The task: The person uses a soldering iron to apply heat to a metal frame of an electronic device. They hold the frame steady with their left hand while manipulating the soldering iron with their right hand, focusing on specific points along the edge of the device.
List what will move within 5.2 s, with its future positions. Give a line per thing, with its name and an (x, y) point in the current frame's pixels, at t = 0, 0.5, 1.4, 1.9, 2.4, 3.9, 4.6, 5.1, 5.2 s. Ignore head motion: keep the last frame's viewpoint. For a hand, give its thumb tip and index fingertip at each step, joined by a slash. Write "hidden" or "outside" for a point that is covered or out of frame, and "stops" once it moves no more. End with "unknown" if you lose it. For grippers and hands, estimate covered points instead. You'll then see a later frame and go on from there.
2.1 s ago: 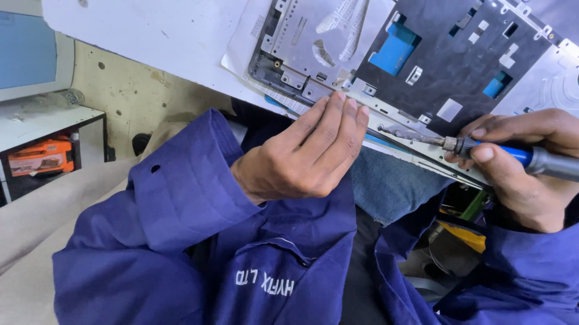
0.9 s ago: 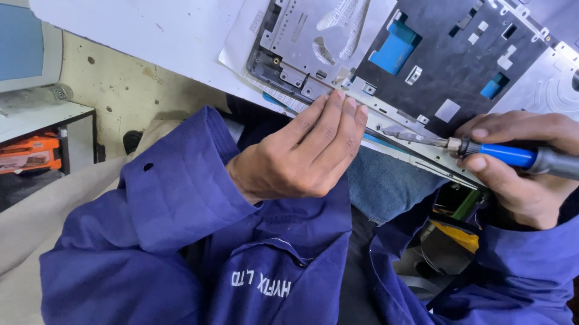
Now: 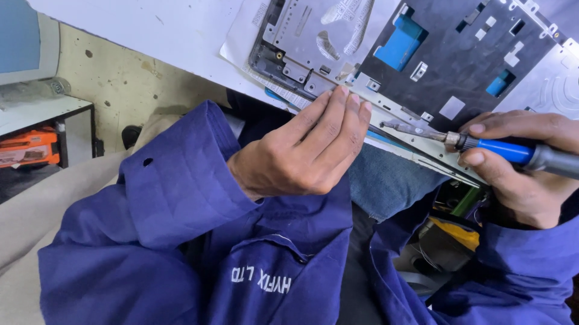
blue and grey soldering iron: (507, 151) (503, 158) (504, 159) (507, 158) (504, 159) (508, 158) (513, 162) (505, 160) (503, 158)
right hand: (462, 152)/(482, 130) (458, 159)/(474, 136) (460, 160)/(475, 138) (460, 158)/(478, 137) (460, 158)/(474, 138) (463, 158)/(481, 136) (472, 164)/(489, 138) (460, 162)/(479, 139) (459, 160)/(478, 137)

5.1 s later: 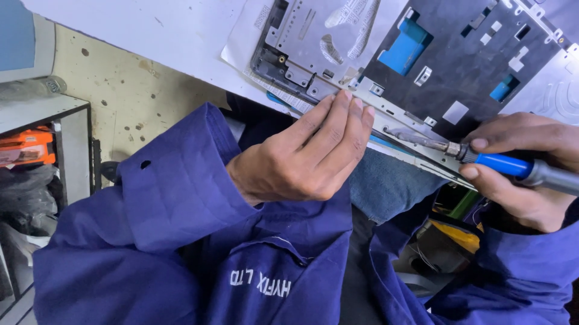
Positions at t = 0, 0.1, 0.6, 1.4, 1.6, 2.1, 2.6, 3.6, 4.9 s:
blue and grey soldering iron: (507, 165) (505, 164) (514, 162) (515, 164) (518, 164) (521, 161) (520, 157) (515, 163) (516, 163)
right hand: (462, 167)/(481, 144) (461, 165)/(480, 142) (469, 158)/(490, 141) (469, 161)/(491, 143) (477, 160)/(493, 142) (501, 151)/(478, 175) (489, 151)/(496, 151) (484, 153)/(493, 149) (484, 155)/(499, 148)

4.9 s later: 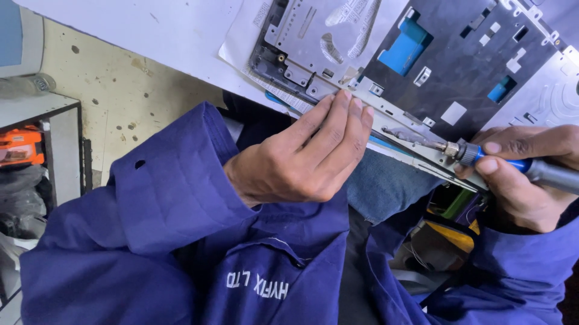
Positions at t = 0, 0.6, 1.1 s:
blue and grey soldering iron: (512, 163) (524, 162) (518, 160)
left hand: (360, 123)/(368, 110) (369, 133)/(379, 124) (366, 139)/(374, 125)
right hand: (481, 156)/(496, 148) (493, 152)/(509, 148) (484, 148)/(496, 141)

